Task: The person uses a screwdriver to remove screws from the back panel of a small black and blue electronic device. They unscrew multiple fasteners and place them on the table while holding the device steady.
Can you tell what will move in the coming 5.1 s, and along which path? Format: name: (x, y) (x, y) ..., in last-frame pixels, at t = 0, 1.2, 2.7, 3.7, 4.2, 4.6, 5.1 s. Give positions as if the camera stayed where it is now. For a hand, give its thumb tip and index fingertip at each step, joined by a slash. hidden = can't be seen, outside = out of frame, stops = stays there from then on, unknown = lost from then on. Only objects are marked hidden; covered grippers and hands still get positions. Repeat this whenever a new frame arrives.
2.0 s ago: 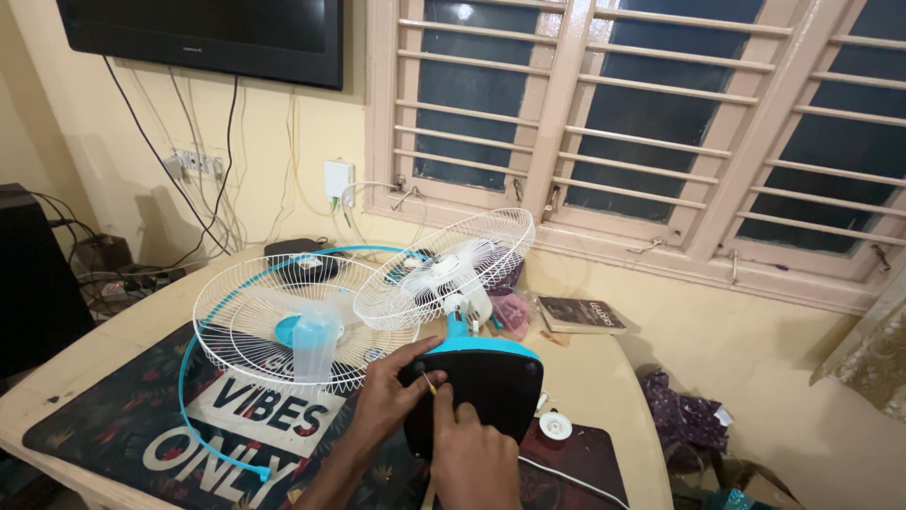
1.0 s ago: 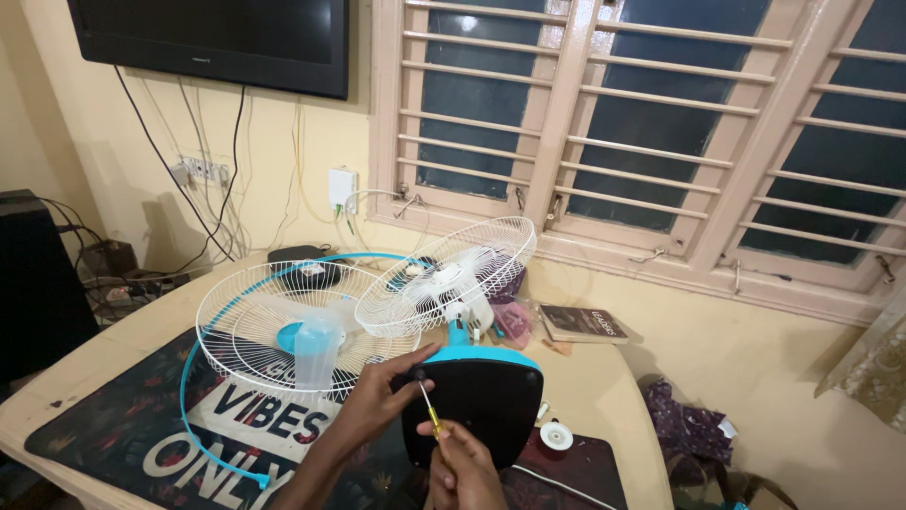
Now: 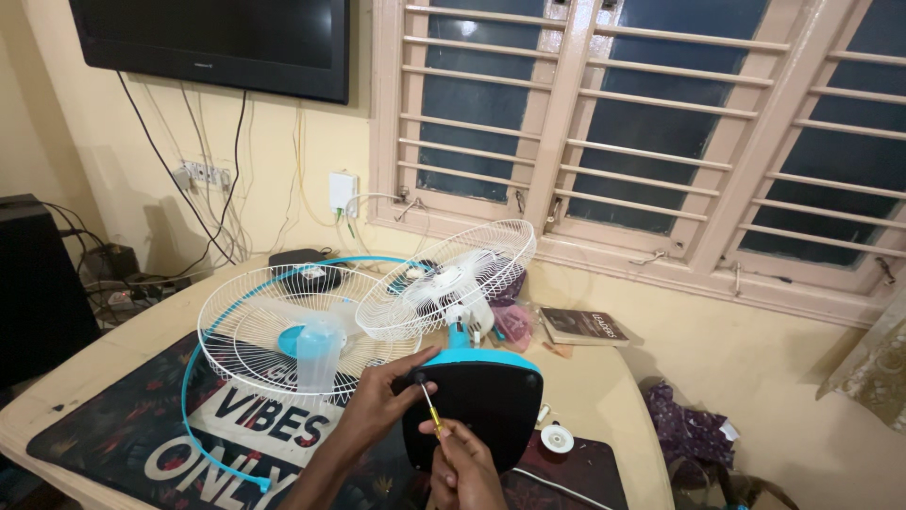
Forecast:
yellow-handled screwdriver: (437, 424) (437, 414) (435, 417) (433, 415) (433, 407) (432, 401) (445, 429)
right hand: (444, 431)/(426, 430) (441, 421)/(439, 408) (440, 429)/(426, 427) (436, 424)/(423, 422) (438, 438)/(443, 400) (442, 432)/(441, 390) (450, 448)/(450, 443)

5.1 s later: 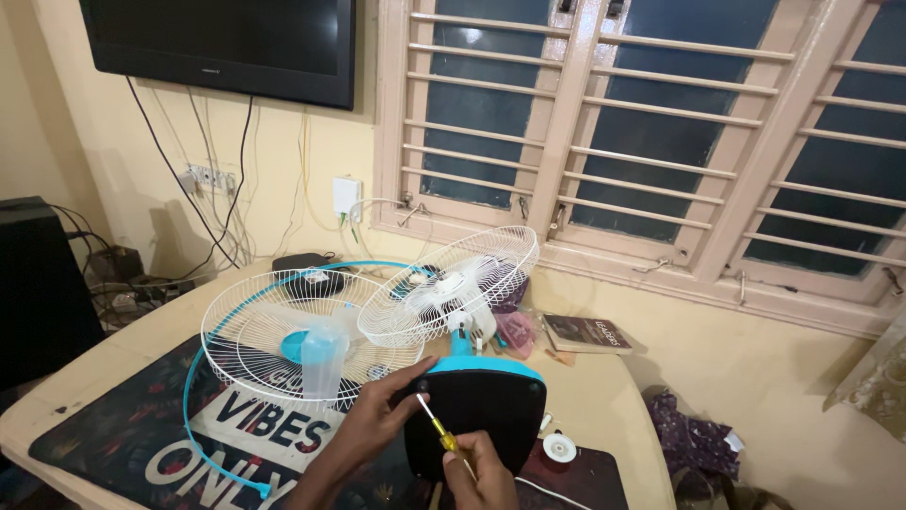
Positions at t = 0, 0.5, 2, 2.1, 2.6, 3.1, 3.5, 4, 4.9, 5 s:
yellow-handled screwdriver: (446, 438) (446, 433) (445, 436) (445, 435) (441, 431) (433, 409) (449, 437) (448, 442) (443, 426) (441, 425)
right hand: (451, 457)/(451, 452) (455, 450)/(442, 441) (448, 452)/(453, 431) (448, 453)/(455, 429) (444, 451)/(450, 411) (448, 457)/(440, 407) (455, 451)/(452, 425) (460, 441)/(431, 436) (447, 437)/(448, 419) (443, 444)/(447, 417)

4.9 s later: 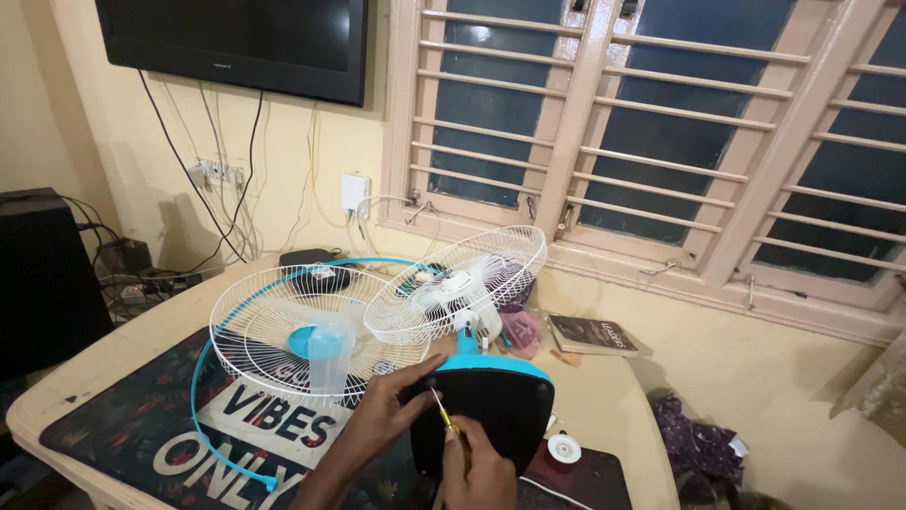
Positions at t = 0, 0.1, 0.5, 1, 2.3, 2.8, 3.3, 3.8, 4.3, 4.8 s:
right hand: (453, 435)/(454, 417) (449, 441)/(453, 415) (447, 449)/(452, 414) (464, 444)/(442, 443) (460, 439)/(433, 435) (460, 438)/(433, 434) (459, 436)/(429, 432) (444, 429)/(437, 424) (444, 439)/(447, 409) (465, 437)/(446, 432)

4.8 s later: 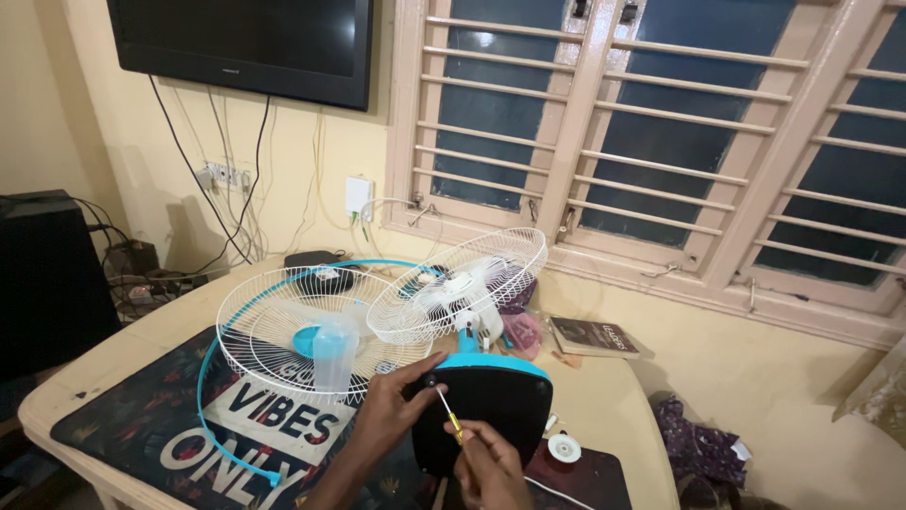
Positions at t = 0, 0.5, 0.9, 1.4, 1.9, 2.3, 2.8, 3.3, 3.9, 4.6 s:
yellow-handled screwdriver: (457, 428) (450, 433) (450, 429) (444, 419) (440, 407) (448, 434) (448, 432) (446, 425) (450, 420) (497, 431)
right hand: (467, 436)/(449, 431) (458, 429)/(436, 424) (458, 429)/(437, 423) (444, 430)/(448, 409) (449, 434)/(446, 402) (457, 434)/(436, 432) (456, 431)/(434, 426) (454, 430)/(436, 426) (448, 429)/(450, 409) (499, 443)/(503, 425)

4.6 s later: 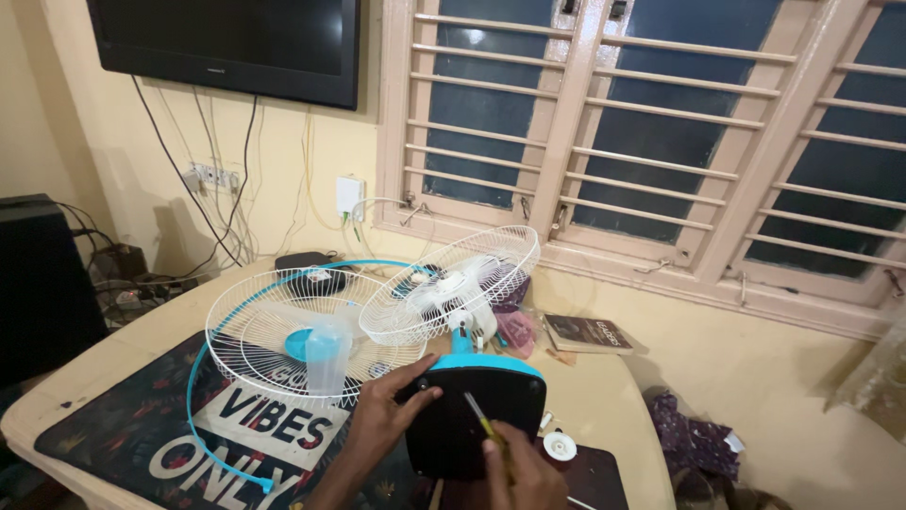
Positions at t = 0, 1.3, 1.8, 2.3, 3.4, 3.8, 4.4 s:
yellow-handled screwdriver: (490, 429) hidden (542, 490) stops
left hand: (438, 396)/(435, 358) (437, 390)/(433, 356) (430, 389)/(431, 358) (426, 393)/(423, 353) (425, 390)/(427, 370) (425, 387)/(419, 376) (432, 388)/(417, 380)
right hand: (493, 441)/(497, 422) (522, 444)/(526, 437) (435, 413)/(437, 384) (430, 403)/(433, 382) (454, 402)/(440, 381) stops

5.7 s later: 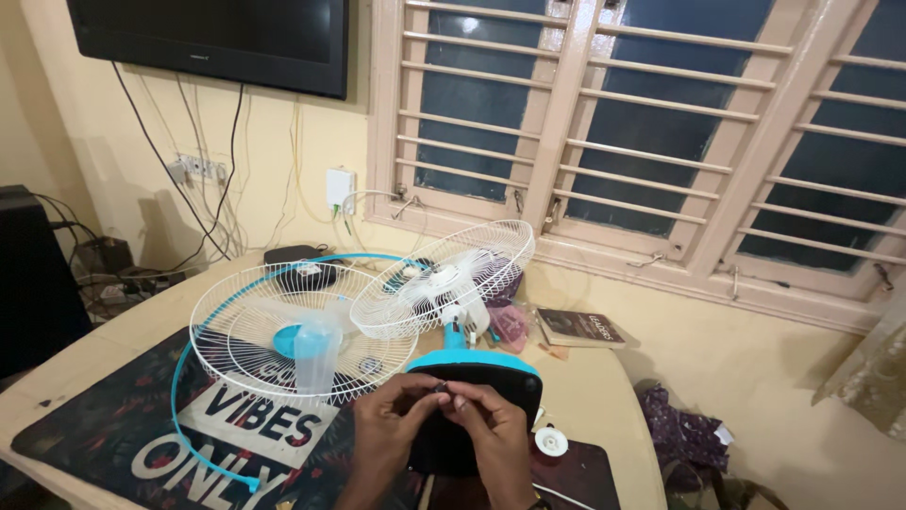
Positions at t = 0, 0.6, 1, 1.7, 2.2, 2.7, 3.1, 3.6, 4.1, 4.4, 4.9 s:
small black rubber foot: (440, 388) (459, 395) (471, 400) (472, 394) (473, 398) (471, 396) (468, 395) (465, 395) (467, 412) (487, 425) (564, 460)
small metal screw: (439, 388) hidden hidden (470, 395) (472, 399) (470, 396) (467, 395) (463, 395) (465, 408) (457, 404) (491, 437)
left hand: (439, 396)/(436, 382) (453, 402)/(450, 387) (465, 408)/(464, 390) (464, 404)/(464, 389) (463, 406)/(467, 388) (461, 403)/(463, 387) (459, 402)/(461, 387) (456, 400)/(460, 384) (455, 410)/(458, 399) (448, 409)/(452, 399) (484, 447)/(486, 437)
right hand: (458, 399)/(447, 386) (468, 405)/(462, 393) (475, 403)/(471, 400) (475, 401)/(470, 398) (479, 401)/(473, 399) (476, 398)/(471, 397) (476, 400)/(467, 394) (472, 402)/(467, 397) (475, 414)/(470, 397) (490, 433)/(489, 419) (564, 469)/(568, 459)

